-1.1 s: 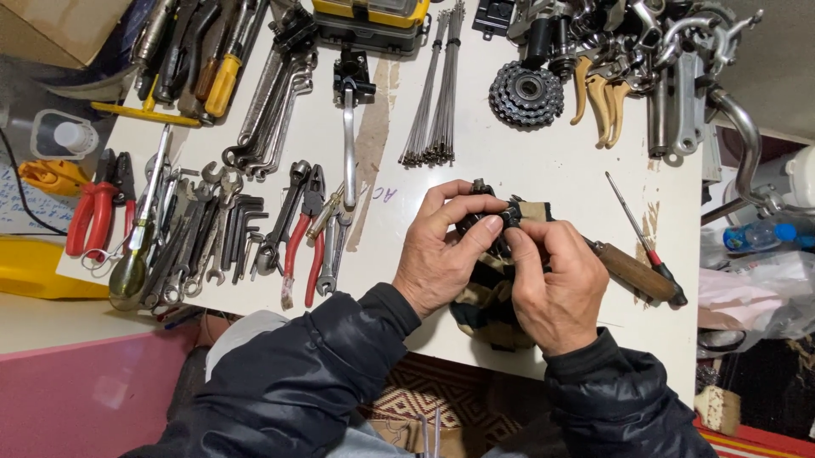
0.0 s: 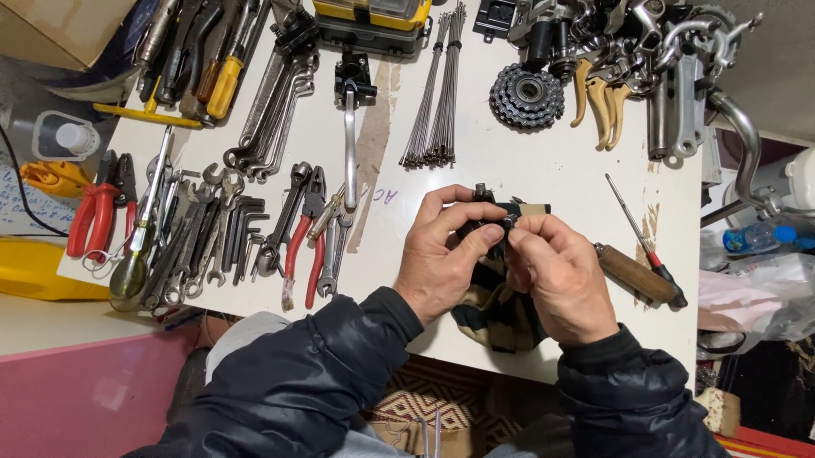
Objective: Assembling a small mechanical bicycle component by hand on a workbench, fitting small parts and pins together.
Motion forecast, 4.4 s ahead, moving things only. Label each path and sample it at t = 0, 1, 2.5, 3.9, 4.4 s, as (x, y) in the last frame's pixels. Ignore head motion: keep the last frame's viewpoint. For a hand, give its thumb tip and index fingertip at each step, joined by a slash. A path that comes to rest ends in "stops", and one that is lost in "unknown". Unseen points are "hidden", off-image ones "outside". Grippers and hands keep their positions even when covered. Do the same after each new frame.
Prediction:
right hand: (514, 236)/(507, 237) (513, 230)/(516, 230) (509, 231)/(516, 229) (524, 232)/(523, 231) (531, 230)/(520, 236)

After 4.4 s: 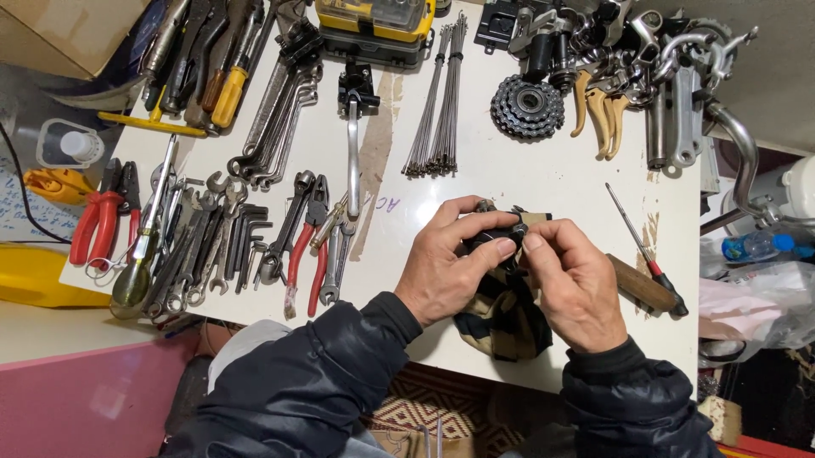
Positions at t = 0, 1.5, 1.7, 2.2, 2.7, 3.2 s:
left hand: (508, 241)/(508, 213) (491, 220)/(489, 190) (487, 219)/(484, 191) (488, 221)/(483, 193) (497, 231)/(496, 207) (504, 240)/(499, 213)
right hand: (532, 239)/(521, 245) (547, 242)/(542, 220) (511, 268)/(526, 238) (506, 294)/(519, 287) (513, 237)/(526, 222) (521, 238)/(522, 234)

